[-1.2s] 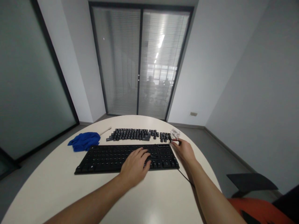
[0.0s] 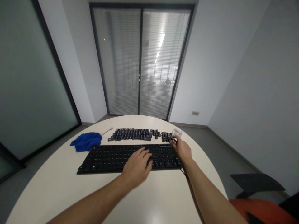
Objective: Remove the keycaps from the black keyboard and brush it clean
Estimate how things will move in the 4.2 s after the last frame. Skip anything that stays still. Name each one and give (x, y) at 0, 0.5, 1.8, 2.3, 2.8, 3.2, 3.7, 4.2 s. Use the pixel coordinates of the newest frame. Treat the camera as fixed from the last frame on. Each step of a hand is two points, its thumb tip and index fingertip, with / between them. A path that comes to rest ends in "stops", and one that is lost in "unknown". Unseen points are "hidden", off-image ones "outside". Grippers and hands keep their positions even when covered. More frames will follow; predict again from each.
keycap puller: (175, 141) (175, 141) (181, 148) (181, 147) (181, 147) (179, 147) (178, 149) (179, 150)
right hand: (171, 141)/(173, 138) (171, 141)/(173, 140) (175, 139)/(177, 144) (179, 137)/(177, 146) (180, 136)/(176, 148) (178, 136)/(176, 149) (176, 138)/(175, 149) (175, 139)/(176, 151)

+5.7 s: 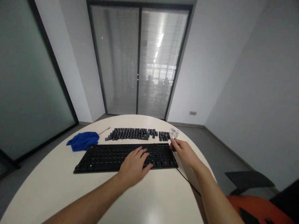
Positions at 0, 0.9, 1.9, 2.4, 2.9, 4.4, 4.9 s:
keycap puller: (174, 148) (175, 152) (176, 152) (177, 152) (176, 152) (177, 146) (151, 143)
left hand: (151, 164)/(150, 154) (151, 164)/(149, 154) (151, 164)/(150, 154) (151, 165)/(150, 154) (151, 164)/(149, 154) (151, 164)/(149, 154) (148, 157)/(147, 150)
right hand: (171, 139)/(171, 149) (171, 146)/(176, 153) (171, 158)/(172, 159) (174, 159)/(177, 163) (172, 157)/(171, 159) (173, 144)/(173, 149) (148, 141)/(149, 146)

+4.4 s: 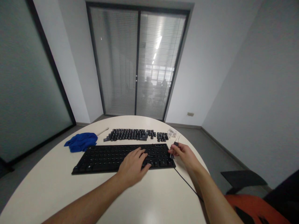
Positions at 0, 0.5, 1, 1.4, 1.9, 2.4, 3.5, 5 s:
keycap puller: (175, 146) (150, 143) (152, 146) (154, 146) (156, 145) (156, 145) (157, 146) (158, 147)
left hand: (150, 164)/(148, 155) (147, 157)/(145, 150) (142, 152)/(143, 151) (143, 152)/(144, 149) (143, 152)/(143, 148) (143, 152)/(143, 151) (144, 150)/(142, 149) (144, 146)/(142, 145)
right hand: (171, 144)/(171, 149) (147, 142)/(147, 147) (147, 145)/(144, 143) (148, 145)/(144, 145) (149, 144)/(147, 143) (149, 144)/(148, 143) (149, 147)/(149, 145) (155, 142)/(152, 150)

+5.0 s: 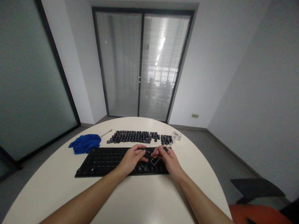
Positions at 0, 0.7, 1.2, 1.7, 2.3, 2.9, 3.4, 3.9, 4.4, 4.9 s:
black keyboard: (128, 161) (128, 161) (128, 161) (128, 161) (128, 161) (128, 161) (128, 161) (144, 163) (160, 165) (166, 167)
keycap puller: (163, 151) (156, 154) (173, 143) (175, 144) (177, 145) (177, 145) (159, 150) (172, 160) (187, 156) (144, 147)
black keycap: (147, 154) (149, 155) (164, 143) (168, 144) (173, 145) stops
left hand: (147, 150)/(146, 149) (149, 153)/(147, 149) (151, 167)/(155, 163) (151, 168)/(153, 168) (151, 167)/(154, 168) (151, 168)/(154, 167) (151, 172)/(153, 168) (148, 168)/(150, 165) (129, 175)/(135, 157) (126, 178)/(133, 157)
right hand: (160, 146)/(156, 154) (148, 162)/(146, 151) (164, 143)/(166, 139) unknown

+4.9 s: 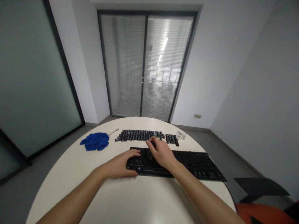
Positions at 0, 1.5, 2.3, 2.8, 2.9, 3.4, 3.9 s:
keycap puller: (153, 144) (123, 150) (129, 153) (127, 152) (127, 152) (131, 151) (131, 152)
left hand: (136, 173)/(142, 154) (128, 149)/(125, 150) (131, 153)/(128, 156) (132, 150)/(129, 155) (131, 152)/(129, 157) (133, 150)/(132, 153) (135, 154)/(133, 157)
right hand: (148, 141)/(149, 145) (133, 174)/(130, 161) (134, 173)/(132, 163) (134, 172)/(130, 163) (134, 172)/(130, 164) (131, 164)/(132, 164) (131, 164)/(132, 165)

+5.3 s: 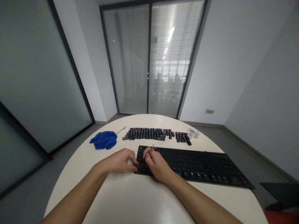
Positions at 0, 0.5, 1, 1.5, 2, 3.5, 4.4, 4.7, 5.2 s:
keycap puller: (148, 155) (152, 151) (162, 149) (160, 151) (158, 153) (150, 158) (146, 157) stops
black keycap: (139, 167) (137, 151) (125, 142) (125, 141) stops
left hand: (136, 170)/(138, 168) (137, 153)/(137, 151) (124, 144)/(125, 142) (124, 143)/(125, 140) (124, 141)/(125, 140) (139, 177)/(146, 156) stops
right hand: (145, 155)/(143, 159) (151, 148)/(148, 152) (160, 145)/(158, 150) (157, 148)/(155, 152) (156, 151)/(154, 156) (146, 160)/(145, 163) (143, 160)/(143, 162) stops

